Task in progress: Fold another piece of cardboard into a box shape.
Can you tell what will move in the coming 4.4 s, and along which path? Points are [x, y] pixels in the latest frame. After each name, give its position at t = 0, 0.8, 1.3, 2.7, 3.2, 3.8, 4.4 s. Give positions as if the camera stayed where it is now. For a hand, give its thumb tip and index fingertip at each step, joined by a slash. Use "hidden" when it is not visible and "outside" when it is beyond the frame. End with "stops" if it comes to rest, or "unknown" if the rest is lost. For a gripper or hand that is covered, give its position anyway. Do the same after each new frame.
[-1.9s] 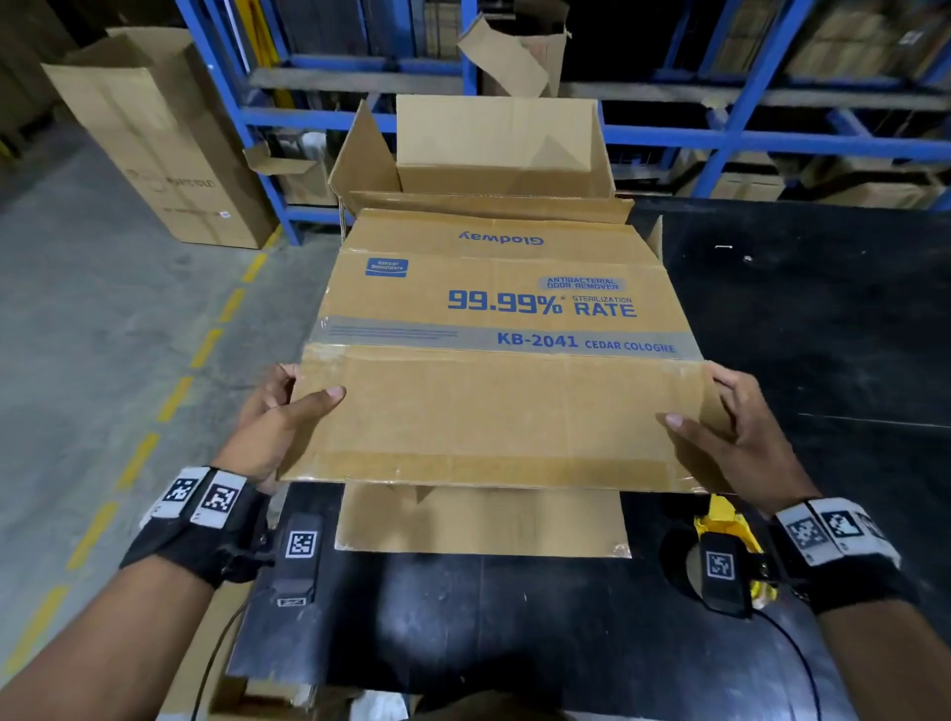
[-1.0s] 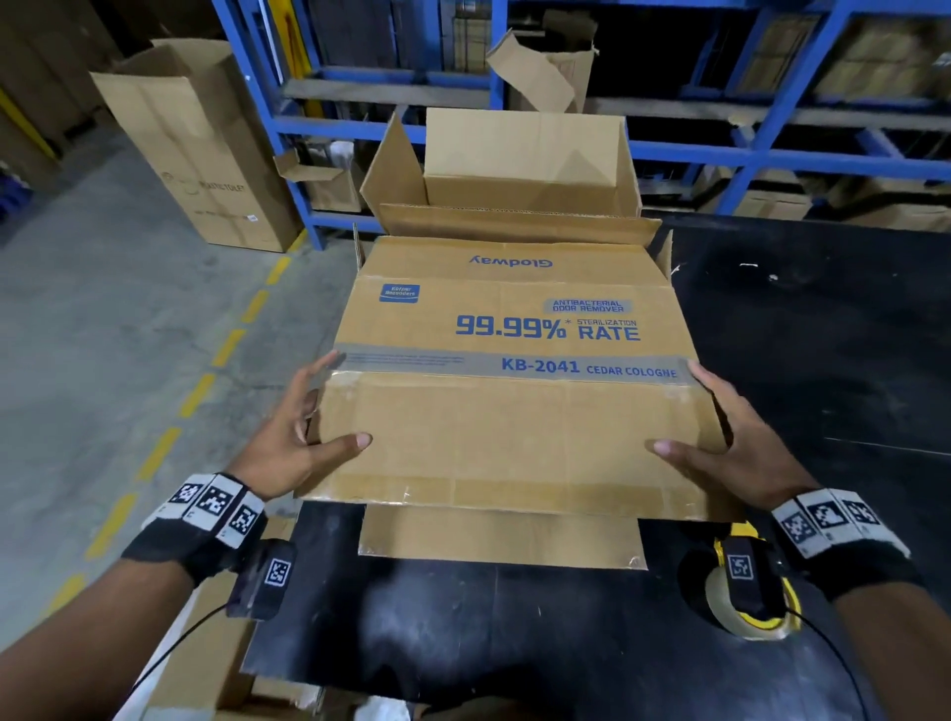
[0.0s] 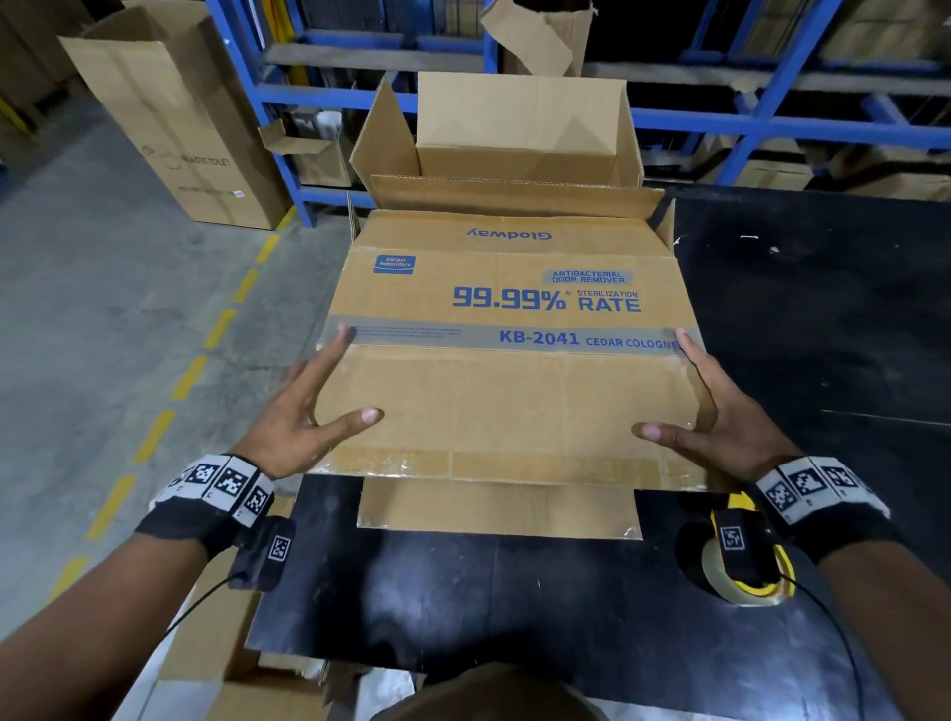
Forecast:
brown cardboard box with grey stripe: [513, 354] [503, 340] [503, 353] [501, 393] [492, 433] [495, 414] [481, 479]
left hand: [377, 412]/[349, 327] [374, 508]/[353, 466] [403, 525]/[363, 483] [310, 415]/[322, 405] [369, 472]/[330, 407] [369, 428]/[332, 331] [368, 493]/[325, 410]
right hand: [641, 432]/[685, 327] [622, 522]/[634, 494] [595, 541]/[626, 489] [688, 441]/[677, 439] [608, 483]/[661, 418] [600, 452]/[666, 339] [577, 516]/[638, 418]

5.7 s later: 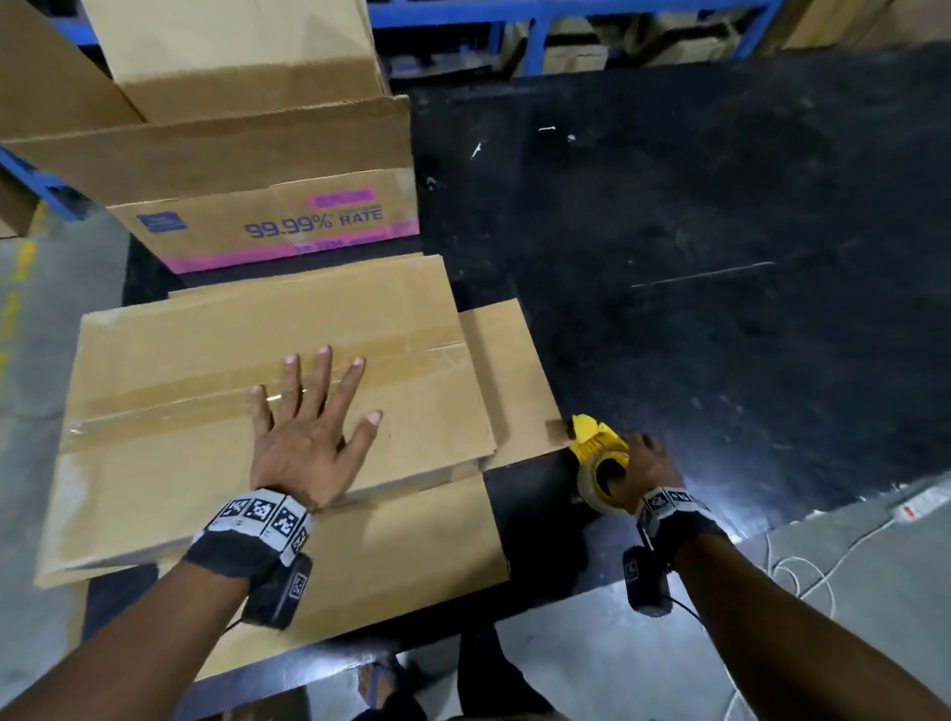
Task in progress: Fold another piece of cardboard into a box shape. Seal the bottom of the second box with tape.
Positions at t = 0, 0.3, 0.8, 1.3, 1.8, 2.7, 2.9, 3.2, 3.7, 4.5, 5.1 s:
brown cardboard box with grey stripe: [282, 416] [290, 412] [306, 404] stops
yellow tape dispenser: [602, 461] [623, 432] [221, 230] outside outside outside outside outside outside outside outside
left hand: [373, 414]/[356, 362] [376, 413]/[360, 360] [347, 407]/[307, 345] [147, 337]/[153, 317] [63, 367]/[62, 334] [64, 384]/[61, 350] [50, 386]/[29, 352] [64, 398]/[48, 369] [52, 395]/[35, 368] [4, 408]/outside [22, 433]/outside
right hand: [609, 478]/[622, 434] [618, 443]/[636, 428] [403, 326]/[419, 288] [247, 370]/[266, 320] [174, 404]/[176, 344] [172, 414]/[170, 358] [184, 410]/[177, 352] [181, 420]/[140, 342] [105, 406]/[79, 320] [96, 415]/[70, 327] [148, 407]/[84, 355]

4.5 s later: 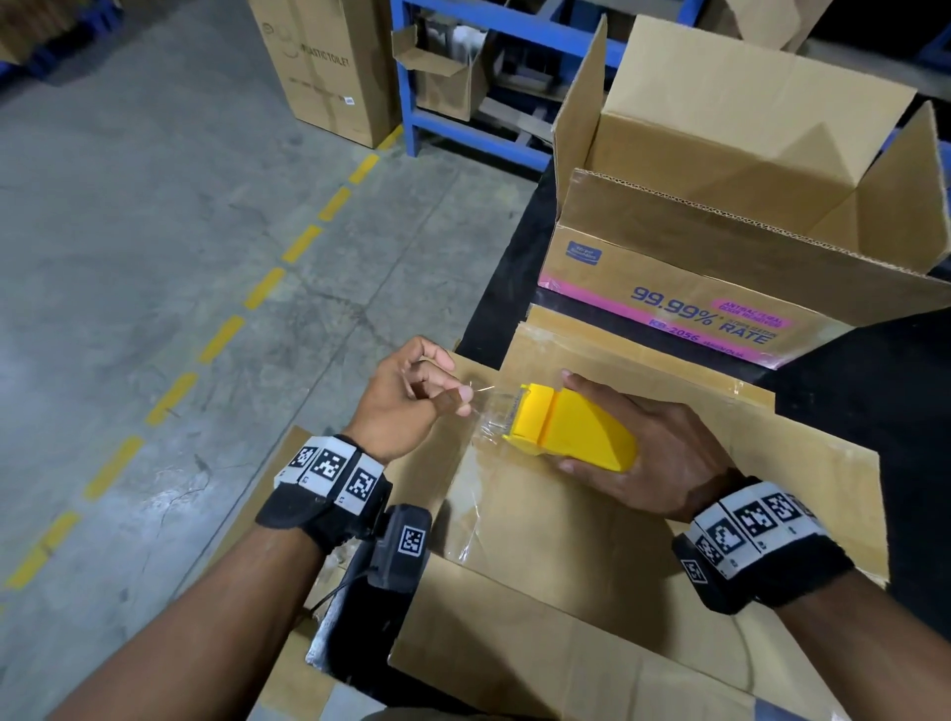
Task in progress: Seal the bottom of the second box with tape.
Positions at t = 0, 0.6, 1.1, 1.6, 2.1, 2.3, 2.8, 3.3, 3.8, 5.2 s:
yellow tape dispenser: [572, 427] [596, 451] [587, 447] [581, 449] [581, 449] [611, 458] [826, 542] [885, 552] outside outside
left hand: [470, 393]/[449, 372] [449, 405]/[434, 383] [448, 406]/[435, 383] [457, 421]/[451, 403] [531, 485]/[532, 391] [522, 488]/[528, 393] [531, 489]/[535, 392] [702, 582]/[712, 452] [717, 588]/[716, 451] [891, 699]/[891, 572]
right hand: [564, 469]/[571, 368] [604, 487]/[574, 404] [599, 482]/[565, 399] [588, 483]/[553, 401] [587, 481]/[554, 414] [617, 495]/[582, 419] [836, 600]/[799, 498] [885, 589]/[870, 500] outside outside

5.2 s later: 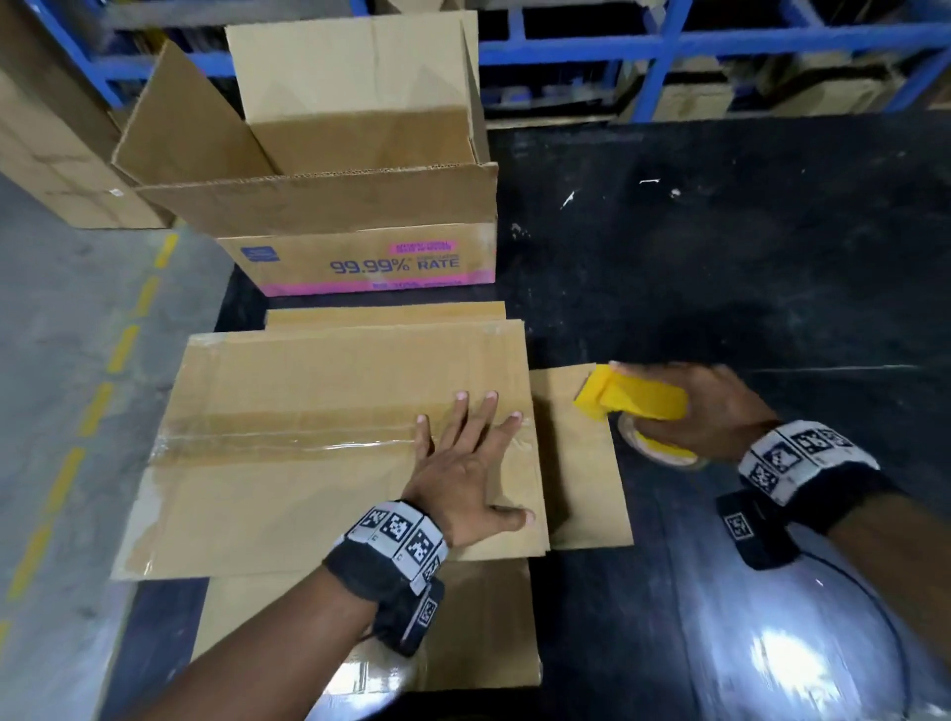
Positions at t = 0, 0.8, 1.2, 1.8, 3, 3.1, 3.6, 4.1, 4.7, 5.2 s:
yellow tape dispenser: [642, 407] [509, 416] [480, 418] [500, 399] [499, 389] [501, 391] [503, 400] [501, 403] [524, 578] [524, 697]
left hand: [532, 513]/[518, 411] [489, 323]/[510, 328] [455, 365]/[492, 348] [498, 282]/[505, 273] [503, 296]/[510, 286] [501, 292]/[511, 282] [510, 313]/[517, 304] [488, 349]/[506, 303] [458, 476]/[492, 351] [455, 474]/[500, 370]
right hand: [625, 420]/[608, 353] [488, 460]/[544, 382] [454, 458]/[510, 381] [463, 426]/[519, 357] [465, 412]/[520, 352] [465, 416]/[522, 353] [464, 422]/[520, 365] [481, 423]/[528, 367] [471, 612]/[539, 528] outside/[549, 642]

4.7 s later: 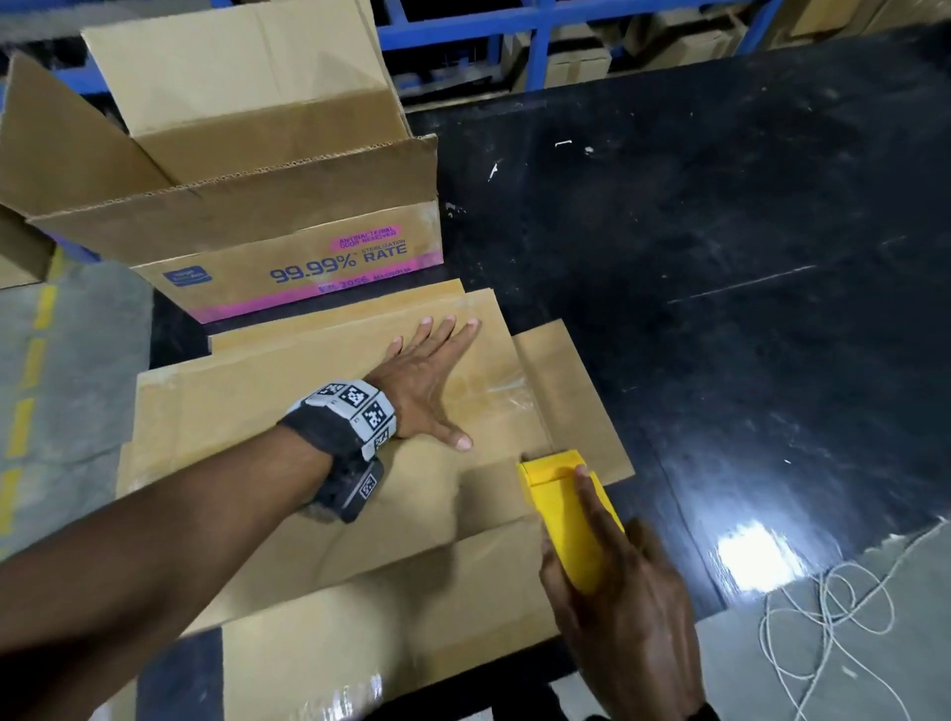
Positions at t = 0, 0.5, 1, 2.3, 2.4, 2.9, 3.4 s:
yellow tape dispenser: [572, 516] [596, 625] [563, 603] [151, 478] [121, 465] [14, 491] [49, 463]
left hand: [471, 450]/[473, 322] [466, 449]/[485, 339] [518, 523]/[535, 424] [160, 386]/[172, 348] [137, 375]/[151, 339] [121, 331]/[132, 301] [166, 348]/[174, 321]
right hand: [531, 562]/[573, 467] [561, 672]/[603, 571] [550, 609]/[566, 551] [137, 527]/[157, 413] [98, 517]/[119, 398] outside/[29, 429] [10, 500]/[65, 405]

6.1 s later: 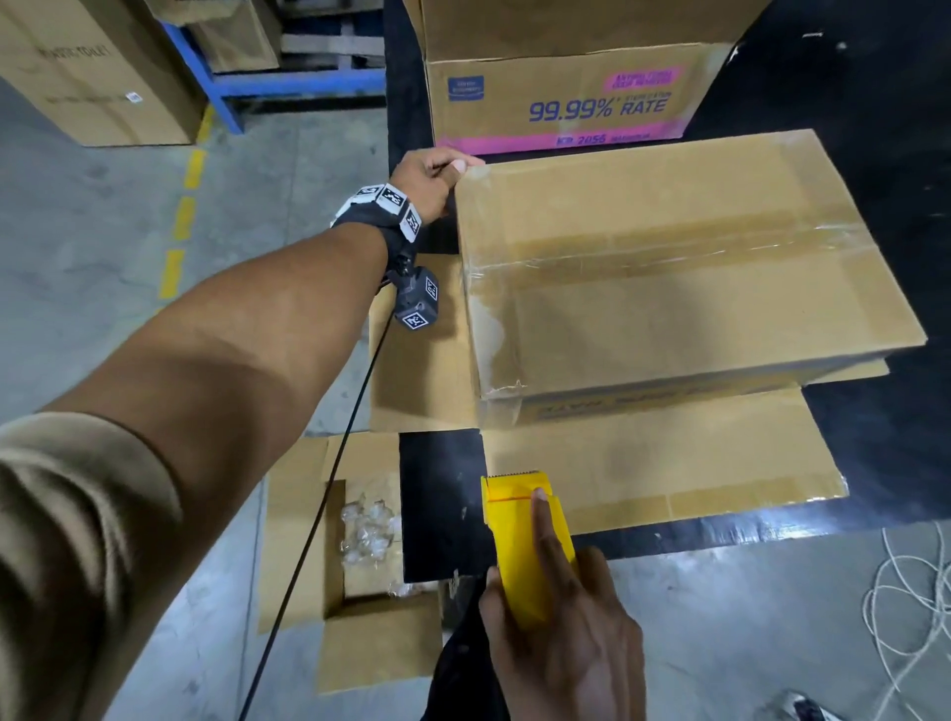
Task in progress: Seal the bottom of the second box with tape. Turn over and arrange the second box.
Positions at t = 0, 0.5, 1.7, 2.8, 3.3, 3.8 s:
yellow tape dispenser: hidden [504, 521] outside hidden hidden outside

